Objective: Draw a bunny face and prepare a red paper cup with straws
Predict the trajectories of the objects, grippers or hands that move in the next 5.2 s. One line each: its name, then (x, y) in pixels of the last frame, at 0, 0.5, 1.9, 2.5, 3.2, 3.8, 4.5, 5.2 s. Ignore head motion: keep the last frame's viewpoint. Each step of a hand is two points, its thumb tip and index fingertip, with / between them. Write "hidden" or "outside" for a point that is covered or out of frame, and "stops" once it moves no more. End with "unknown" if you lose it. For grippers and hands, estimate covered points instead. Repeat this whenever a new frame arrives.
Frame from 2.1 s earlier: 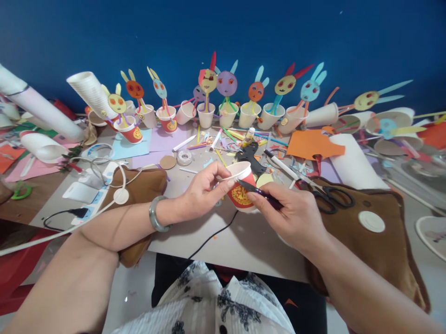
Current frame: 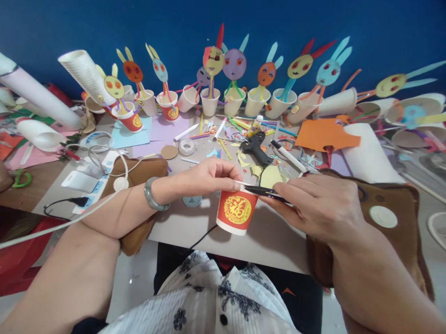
red paper cup with gold emblem: (237, 210) (238, 204) (244, 184) (245, 184) (245, 174) (247, 175) (246, 183) (244, 177)
small dark purple thread snips: (268, 193) (268, 190) (264, 184) (264, 184) (265, 185) (264, 184) (284, 174) (265, 181)
left hand: (246, 191)/(239, 188) (248, 186)/(237, 183) (246, 167)/(235, 170) (246, 167)/(235, 171) (240, 169)/(235, 171) (244, 170)/(233, 173) stops
right hand: (261, 193)/(279, 196) (260, 193)/(275, 198) (255, 184)/(265, 192) (255, 184)/(262, 192) (254, 184)/(264, 193) (252, 184)/(260, 193) (272, 179)/(279, 187) (254, 183)/(265, 189)

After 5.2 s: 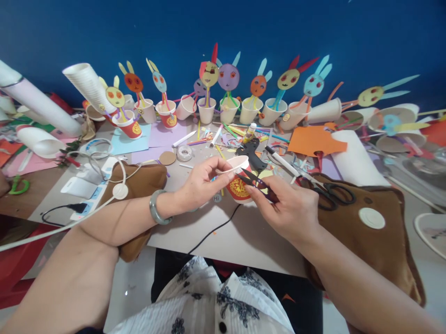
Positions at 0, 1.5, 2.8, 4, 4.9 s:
red paper cup with gold emblem: (238, 181) (249, 168) (251, 171) (243, 167) (243, 174)
left hand: (238, 171)/(230, 175) (239, 177)/(226, 181) stops
right hand: (249, 187)/(259, 193) (248, 187)/(263, 192) (252, 187)/(267, 197) (251, 187)/(261, 188) (252, 186)/(271, 198)

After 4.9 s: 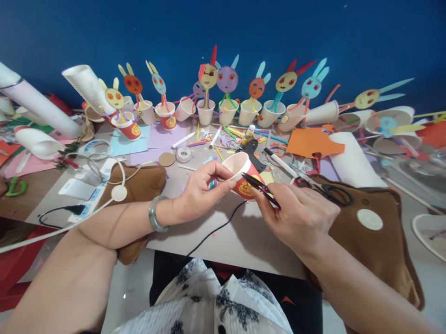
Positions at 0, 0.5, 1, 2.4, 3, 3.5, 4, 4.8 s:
red paper cup with gold emblem: (242, 175) (244, 179) (243, 186) (237, 202) (236, 210) (237, 213) (236, 211) (238, 206)
small dark purple thread snips: (262, 189) (263, 190) (265, 190) (265, 194) (266, 199) (282, 195) (268, 189) (269, 186)
left hand: (239, 181)/(231, 180) (240, 180)/(232, 181) (242, 178)/(232, 179) (244, 185)/(231, 182) (240, 193)/(231, 188) (241, 194)/(231, 189) (242, 193)/(236, 189) (244, 194)/(234, 192)
right hand: (251, 188)/(270, 200) (256, 188)/(272, 202) (253, 189)/(275, 201) (255, 195)/(280, 205) (255, 201)/(276, 208) (266, 196)/(275, 202) (252, 194)/(252, 192) (249, 189)/(255, 191)

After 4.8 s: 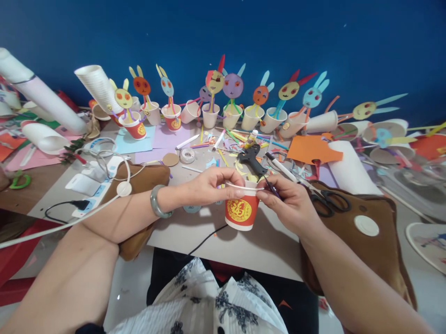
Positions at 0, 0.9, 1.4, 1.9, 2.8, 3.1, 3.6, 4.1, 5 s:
red paper cup with gold emblem: (242, 206) (249, 184) (242, 170) (240, 171) (244, 185) (243, 187) (239, 180) (243, 173) (244, 172)
small dark purple thread snips: (272, 188) (294, 174) (282, 180) (271, 183) (292, 180) (291, 188) (276, 190) (277, 184) (276, 180)
left hand: (249, 195)/(239, 193) (236, 176)/(232, 163) (241, 187)/(241, 166) (236, 192)/(248, 162) (242, 179)/(245, 170) (245, 192)/(247, 168) (245, 199)/(243, 161) (239, 191)/(245, 170) (238, 189)/(246, 173)
right hand: (253, 191)/(258, 193) (274, 177)/(270, 181) (265, 183)/(257, 181) (259, 187)/(245, 189) (270, 181)/(262, 177) (269, 188)/(262, 189) (255, 192)/(255, 187) (259, 186)/(259, 187) (259, 183)/(252, 185)

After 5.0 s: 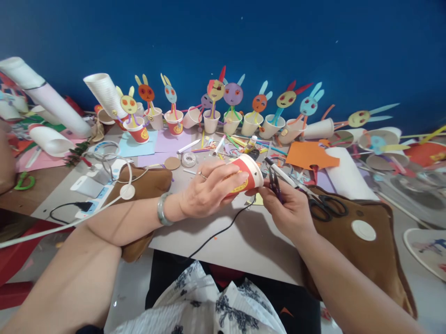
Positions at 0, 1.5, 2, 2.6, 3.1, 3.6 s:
red paper cup with gold emblem: (244, 176) (248, 197) stops
small dark purple thread snips: (275, 185) (290, 181) stops
left hand: (238, 193)/(246, 177) (244, 231)/(241, 213) (247, 231)/(242, 213) (248, 229)/(245, 215) stops
right hand: (258, 187)/(252, 189) (271, 184)/(262, 181) stops

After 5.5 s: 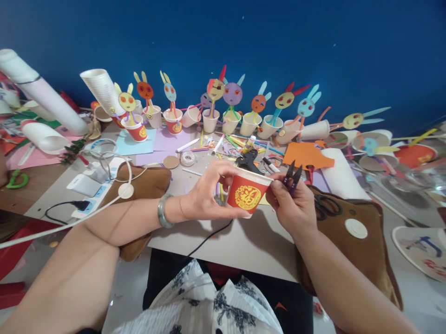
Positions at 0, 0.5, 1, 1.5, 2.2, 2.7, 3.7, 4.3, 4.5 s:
red paper cup with gold emblem: (247, 193) (241, 181) (236, 171) (234, 167) (234, 167) (236, 169) stops
small dark purple thread snips: (292, 179) (294, 179) (270, 189) (259, 191) (252, 196) (249, 200) (247, 195) stops
left hand: (246, 219)/(239, 175) (247, 192)/(242, 169) (242, 179)/(234, 161) (241, 177)/(234, 159) (242, 179)/(231, 160) (242, 182)/(233, 161) stops
right hand: (273, 181)/(263, 181) (274, 181)/(266, 167) (258, 191)/(250, 191) (252, 195)/(243, 201) (254, 195)/(243, 206) (247, 198)/(238, 207) stops

